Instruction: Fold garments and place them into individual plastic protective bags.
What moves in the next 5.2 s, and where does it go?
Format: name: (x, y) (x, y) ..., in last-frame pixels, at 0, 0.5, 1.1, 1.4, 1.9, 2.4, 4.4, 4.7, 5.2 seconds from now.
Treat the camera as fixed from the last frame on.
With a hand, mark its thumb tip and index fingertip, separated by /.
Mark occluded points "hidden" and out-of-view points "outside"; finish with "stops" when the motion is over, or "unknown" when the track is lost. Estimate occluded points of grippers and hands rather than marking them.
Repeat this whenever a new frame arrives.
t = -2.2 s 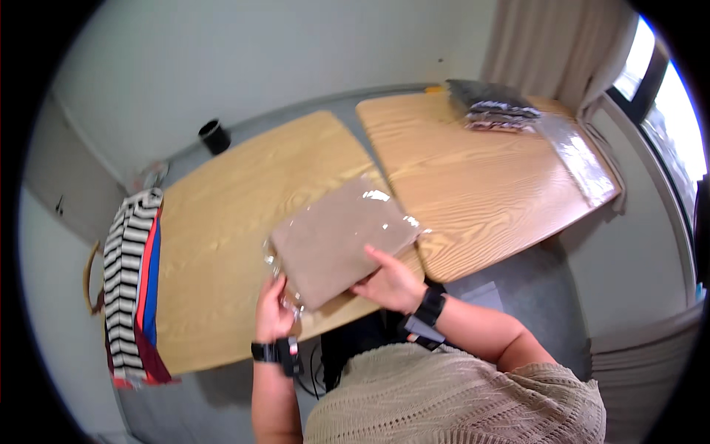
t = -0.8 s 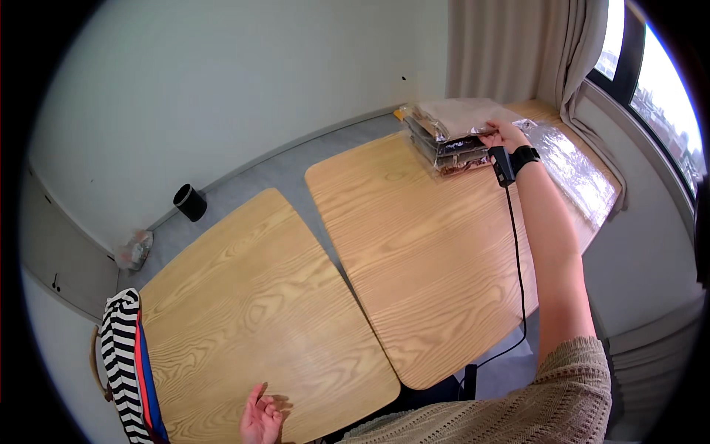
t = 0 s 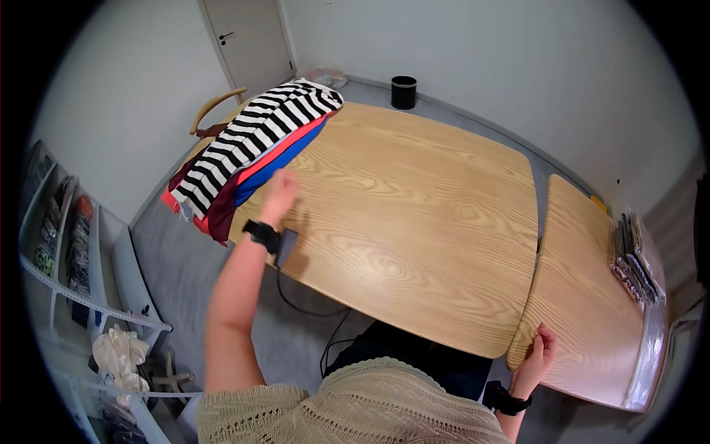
black and white striped sweater: (253, 135) (261, 131) (283, 109) (359, 149) (514, 274) (501, 277) (469, 290) (475, 282) (464, 270)
left hand: (293, 183)/(291, 174) (229, 177)/(224, 173) (386, 86)/(390, 94) (546, 169)/(535, 174) (506, 341)/(510, 338) (433, 258)/(449, 244) (455, 204)/(453, 195) (416, 213)/(416, 203) (400, 149)/(395, 144)
right hand: (539, 337)/(541, 329) (536, 335)/(535, 329) (532, 330)/(532, 325) (525, 334)/(542, 322) (531, 343)/(541, 337) (534, 348)/(544, 343) (571, 231)/(568, 231) (571, 228)/(568, 228) (563, 229)/(560, 237)

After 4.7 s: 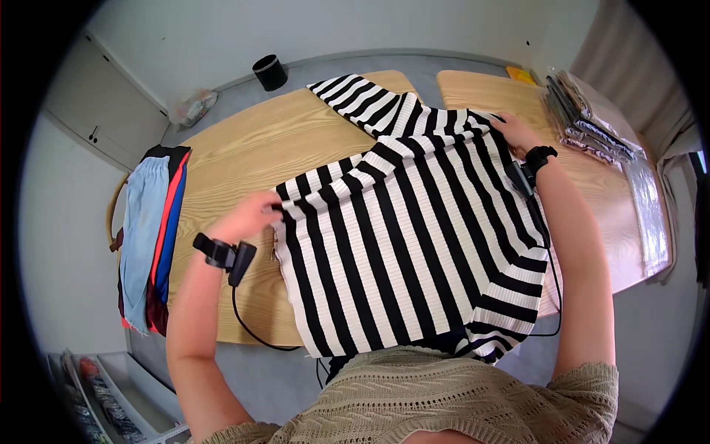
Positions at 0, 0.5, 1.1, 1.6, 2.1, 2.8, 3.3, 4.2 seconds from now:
black and white striped sweater: (399, 239) (387, 226) (402, 225) (394, 222) (388, 238) (378, 209) (385, 205) (390, 208)
left hand: (282, 219)/(280, 205) (253, 148)/(247, 146) (238, 220)/(237, 189) (320, 347)/(320, 324) (289, 356)/(296, 344) (266, 258)/(249, 233) (295, 308)/(283, 286) (280, 299)/(279, 283)
right hand: (488, 120)/(485, 120) (479, 126)/(480, 136) (536, 143)/(527, 140) (499, 333)/(500, 314) (512, 361)/(501, 351) (505, 252)/(510, 230) (463, 340)/(468, 337) (520, 248)/(522, 249)

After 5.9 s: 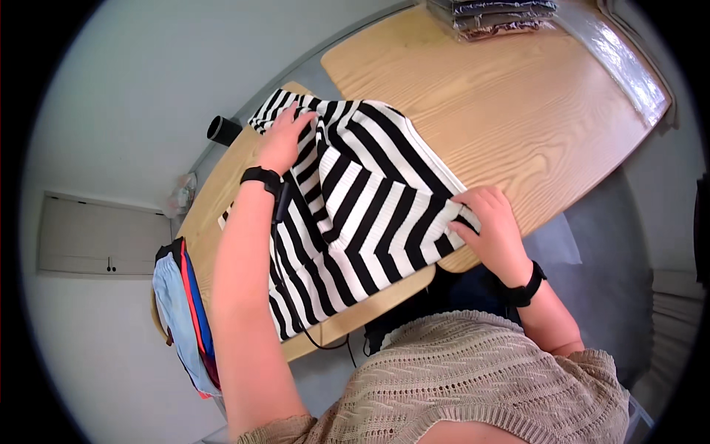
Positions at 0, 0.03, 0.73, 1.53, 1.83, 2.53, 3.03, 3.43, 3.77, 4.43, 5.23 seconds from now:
black and white striped sweater: (338, 211) (339, 210) (333, 217) (336, 227) (337, 221) (336, 230) (344, 218) (344, 218) (344, 218) (334, 229) (340, 249)
left hand: (287, 138)/(311, 114) (292, 135)/(317, 114) (196, 206)/(193, 204) (243, 332)/(244, 328) (244, 338)/(242, 333) (274, 341)/(266, 317) (299, 314)/(279, 289) (190, 315)/(175, 294) (210, 245)/(203, 231) (238, 222)/(234, 212) (240, 291)/(245, 279)
right hand: (457, 224)/(459, 201) (457, 226)/(460, 202) (463, 221)/(470, 210) (473, 208)/(473, 198) (483, 207)/(477, 195) (419, 260)/(391, 234) (422, 242)/(422, 202) (433, 124)/(419, 85) (314, 89)/(329, 76) (301, 94)/(314, 86) (328, 120)/(361, 118)

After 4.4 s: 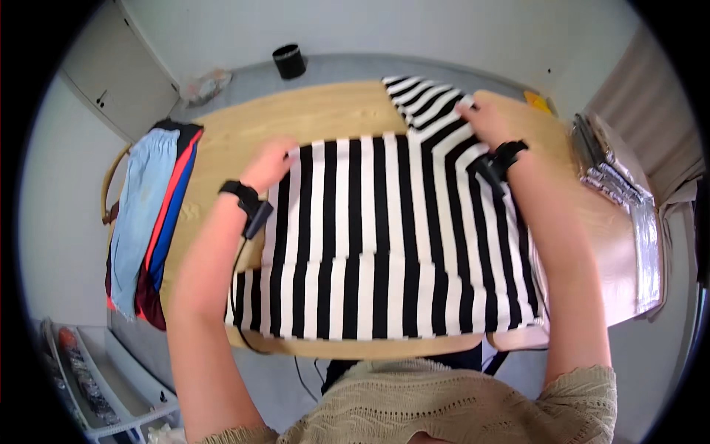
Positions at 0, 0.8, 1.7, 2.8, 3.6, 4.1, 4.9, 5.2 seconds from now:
black and white striped sweater: (394, 239) (397, 265) (402, 273) (413, 261) (399, 259) (379, 255) (397, 251) (416, 260)
left hand: (293, 159)/(295, 146) (263, 242)/(282, 232) (264, 256)/(284, 246) (275, 257)/(304, 239) (234, 254)/(229, 246) (216, 206)/(219, 179) (294, 241)/(300, 208) (377, 266)/(414, 243)
right hand: (458, 105)/(464, 107) (471, 150)/(489, 169) (463, 201)/(453, 186) (525, 198)/(511, 190) (518, 195)/(515, 190) (523, 196)/(532, 202) (525, 193)/(531, 177) (495, 221)/(468, 194)

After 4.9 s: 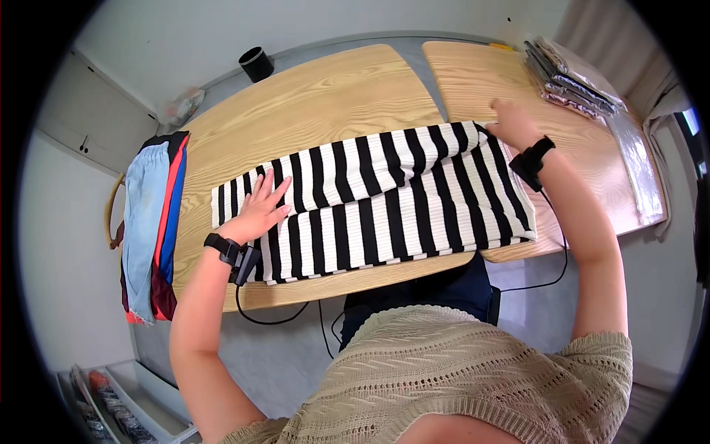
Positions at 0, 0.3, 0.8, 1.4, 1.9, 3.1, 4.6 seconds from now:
black and white striped sweater: (383, 202) (396, 198) (396, 198) (397, 189) (401, 203) (397, 203) (403, 200)
left hand: (286, 209)/(287, 181) (358, 207)/(386, 177) (402, 230)/(405, 198) (397, 236)/(405, 196) (439, 230)/(442, 192) (266, 250)/(255, 231) (248, 219)/(242, 219)
right hand: (492, 125)/(494, 110) (466, 153)/(433, 133) (474, 158)/(445, 129) (490, 126)/(496, 125) (503, 106)/(505, 88) (360, 261)/(352, 236) (320, 255)/(312, 215)

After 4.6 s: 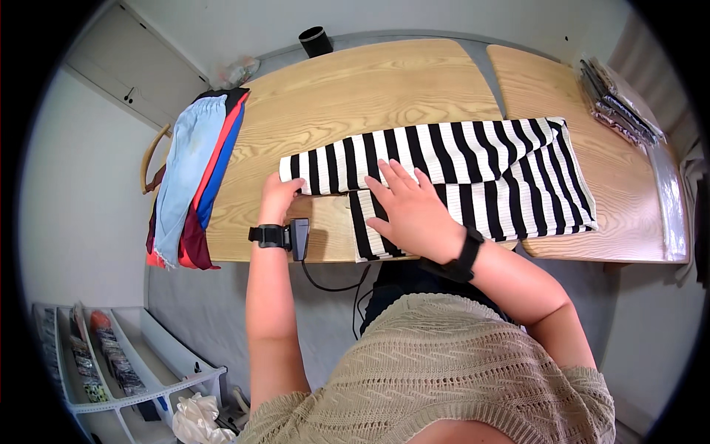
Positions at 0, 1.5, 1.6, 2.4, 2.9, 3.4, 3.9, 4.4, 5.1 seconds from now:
black and white striped sweater: (455, 186) (467, 184) (466, 184) (467, 189) (464, 193) (472, 188) (505, 182) (496, 184) (505, 182)
left hand: (299, 177)/(293, 177) (347, 156)/(338, 175) (347, 153)/(341, 176) (346, 177)/(349, 180) (342, 183)/(345, 187) (390, 149)/(396, 154) (487, 145)/(483, 154) (435, 214)/(433, 198) (489, 233)/(491, 214)
right hand: (373, 219)/(372, 179) (393, 214)/(397, 174) unknown

